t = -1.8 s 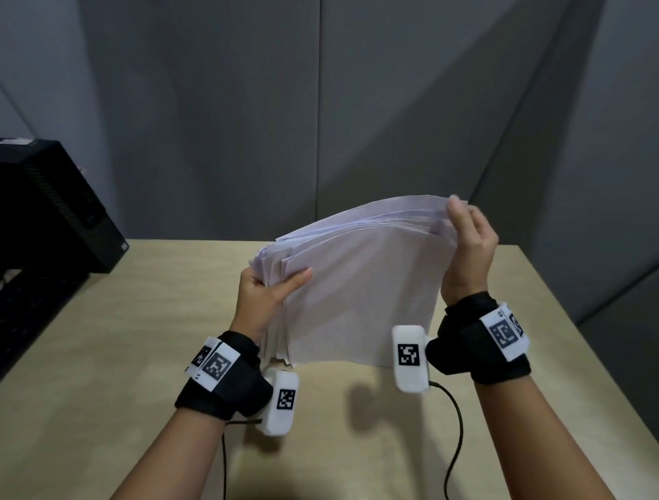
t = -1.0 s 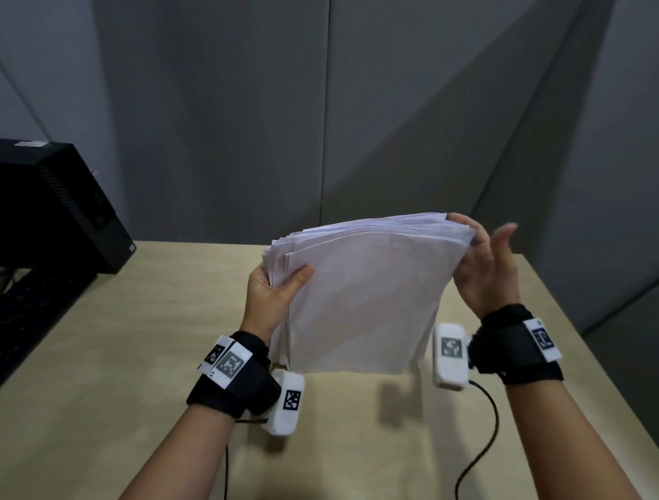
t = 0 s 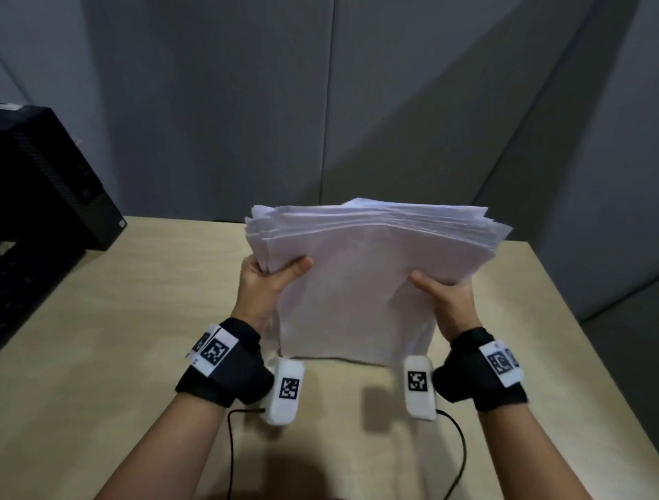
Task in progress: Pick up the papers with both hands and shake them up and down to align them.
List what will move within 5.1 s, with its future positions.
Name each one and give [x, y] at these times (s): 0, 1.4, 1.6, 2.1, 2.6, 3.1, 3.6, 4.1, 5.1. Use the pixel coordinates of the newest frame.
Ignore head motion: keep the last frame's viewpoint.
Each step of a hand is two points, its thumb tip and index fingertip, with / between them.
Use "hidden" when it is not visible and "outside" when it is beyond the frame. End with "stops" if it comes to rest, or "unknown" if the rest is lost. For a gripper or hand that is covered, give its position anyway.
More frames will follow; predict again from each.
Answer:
stack of white papers: [362, 278] [357, 286] [360, 285] [367, 286] [365, 293] [362, 295] [363, 287] [364, 288] [383, 254]
left hand: [319, 265]/[309, 251] [303, 289]/[265, 211] [315, 279]/[302, 250] [325, 274]/[305, 237] [332, 281]/[302, 225] [314, 260]/[307, 245] [324, 274]/[307, 248] [342, 256]/[345, 255] [288, 264]/[274, 248]
right hand: [403, 282]/[421, 247] [407, 276]/[413, 246] [413, 276]/[410, 243] [445, 240]/[449, 234] [471, 224]/[447, 232] [411, 293]/[422, 256] [396, 292]/[411, 266] [414, 280]/[420, 232] [456, 291]/[480, 278]

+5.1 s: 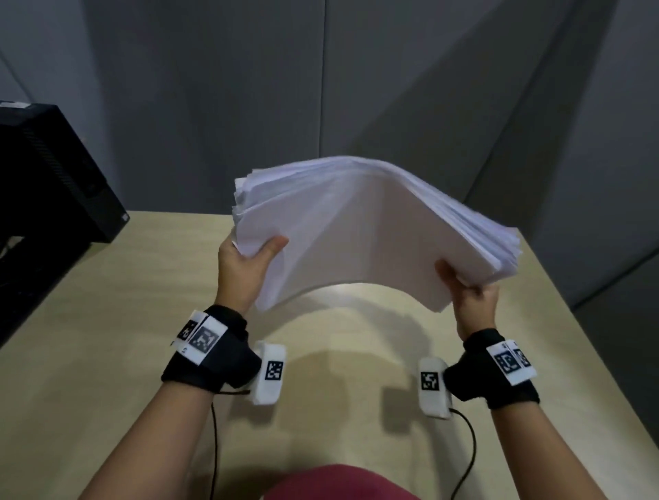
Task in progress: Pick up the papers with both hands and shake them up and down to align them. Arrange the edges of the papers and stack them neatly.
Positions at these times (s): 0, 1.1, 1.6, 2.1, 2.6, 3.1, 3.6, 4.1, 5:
stack of white papers: [369, 229] [350, 305] [351, 303] [349, 304] [350, 304] [348, 303] [345, 298] [341, 303] [338, 299]
left hand: [280, 240]/[267, 225] [262, 268]/[263, 265] [247, 259]/[251, 254] [272, 272]/[262, 267] [261, 274]/[261, 275] [251, 258]/[242, 254] [282, 280]/[265, 264] [278, 291]/[267, 271] [271, 289]/[244, 252]
right hand: [439, 264]/[459, 249] [434, 290]/[443, 283] [435, 288]/[441, 282] [432, 286]/[442, 279] [429, 290]/[433, 283] [439, 285]/[436, 283] [421, 297]/[427, 284] [408, 300]/[415, 290] [425, 282]/[433, 265]

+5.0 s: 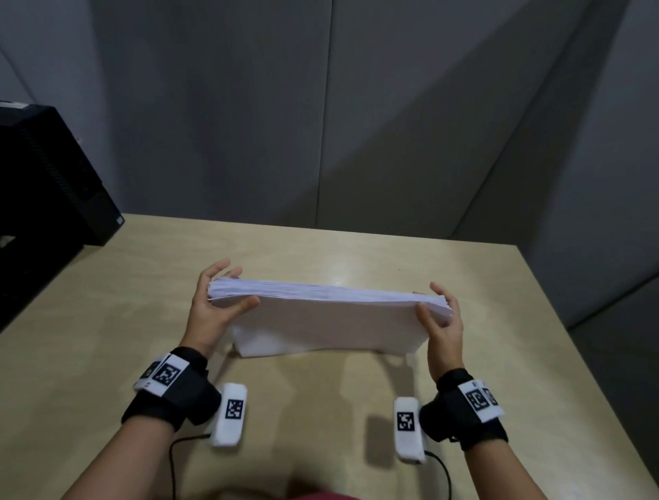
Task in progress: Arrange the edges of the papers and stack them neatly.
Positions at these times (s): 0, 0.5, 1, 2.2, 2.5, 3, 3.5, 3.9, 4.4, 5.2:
stack of white papers: [328, 316] [326, 313] [329, 311] [340, 303] [344, 301] [338, 303] [337, 298] [339, 298] [336, 279] [346, 282]
left hand: [260, 305]/[234, 264] [252, 289]/[241, 278] [257, 299]/[249, 295] [259, 265]/[255, 258] [244, 251]/[249, 264] [274, 290]/[259, 256] [272, 288]/[274, 272] [278, 283]/[271, 271] [307, 235]/[299, 219] [311, 271]/[287, 239]
right hand: [419, 303]/[428, 284] [432, 296]/[429, 287] [396, 332]/[447, 282] [412, 302]/[423, 288] [426, 291]/[424, 288] [432, 293]/[434, 274] [409, 308]/[416, 291] [433, 323]/[477, 254] [384, 255]/[378, 254] [385, 288]/[405, 256]

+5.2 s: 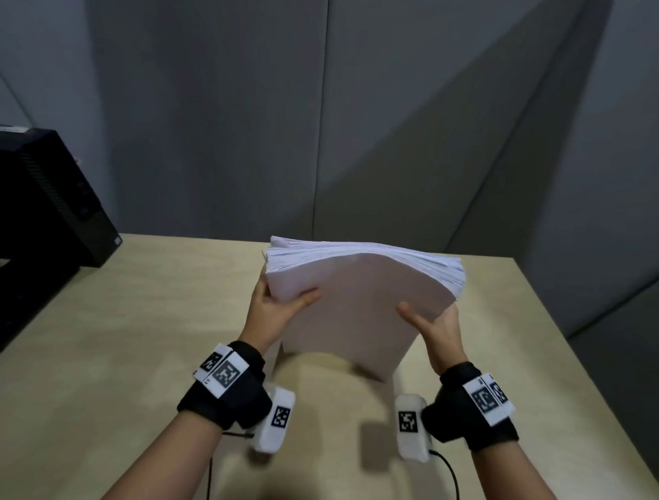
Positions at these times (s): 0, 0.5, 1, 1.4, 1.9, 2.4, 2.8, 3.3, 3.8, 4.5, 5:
stack of white papers: [355, 302] [357, 295] [358, 294] [360, 293] [359, 294] [358, 303] [355, 296] [352, 290] [351, 286] [346, 290] [346, 288]
left hand: [320, 292]/[294, 260] [323, 271]/[296, 234] [316, 268]/[313, 258] [318, 265]/[315, 256] [317, 265]/[315, 256] [312, 274]/[311, 264] [294, 244]/[278, 216] [311, 276]/[304, 265] [317, 282]/[273, 215] [288, 275]/[256, 253] [305, 288]/[302, 268]
right hand: [396, 308]/[412, 275] [428, 263]/[432, 243] [446, 273]/[448, 247] [453, 293]/[462, 257] [438, 270]/[440, 265] [415, 284]/[460, 233] [426, 253]/[419, 267] [401, 274]/[400, 264] [397, 275]/[398, 253] [395, 279]/[397, 269] [397, 275]/[399, 267]

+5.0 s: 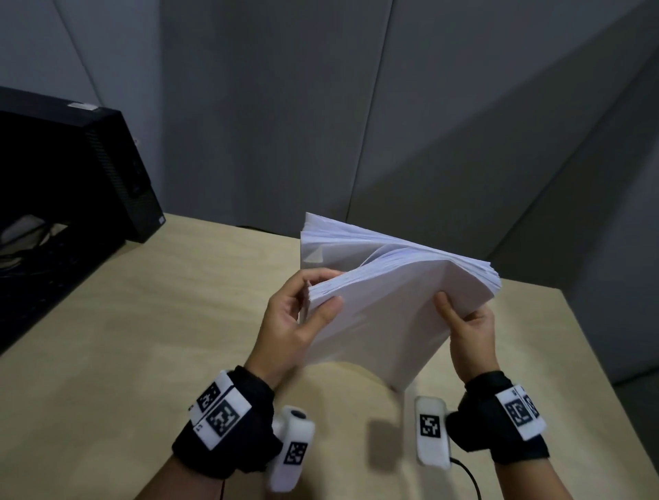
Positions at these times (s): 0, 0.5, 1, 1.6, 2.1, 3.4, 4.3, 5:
stack of white papers: [381, 304] [381, 306] [379, 305] [379, 299] [384, 305] [383, 318] [380, 321] [381, 316]
left hand: [341, 301]/[341, 279] [324, 255]/[320, 249] [300, 251]/[314, 259] [326, 252]/[319, 245] [313, 247]/[312, 239] [307, 254]/[298, 216] [293, 264]/[305, 272] [316, 268]/[312, 263]
right hand: [435, 295]/[439, 288] [447, 297]/[434, 283] [444, 287]/[434, 276] [429, 295]/[437, 287] [443, 308]/[435, 288] [473, 300]/[449, 284] [457, 299]/[438, 286] [437, 295]/[438, 285]

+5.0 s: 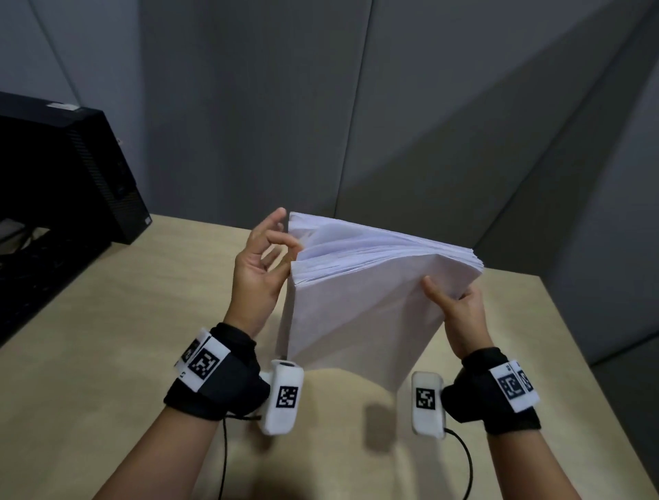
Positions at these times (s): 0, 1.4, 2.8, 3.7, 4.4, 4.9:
stack of white papers: [369, 301] [367, 302] [370, 288] [377, 289] [374, 332] [366, 325]
left hand: [305, 256]/[302, 251] [329, 275]/[273, 205] [312, 227]/[288, 192] [331, 286]/[327, 279] [284, 331]/[275, 318] [292, 312]/[283, 289]
right hand: [421, 280]/[422, 271] [418, 292]/[416, 275] [450, 253]/[439, 242] [413, 277]/[423, 263] [447, 306]/[447, 312] [438, 334]/[453, 316]

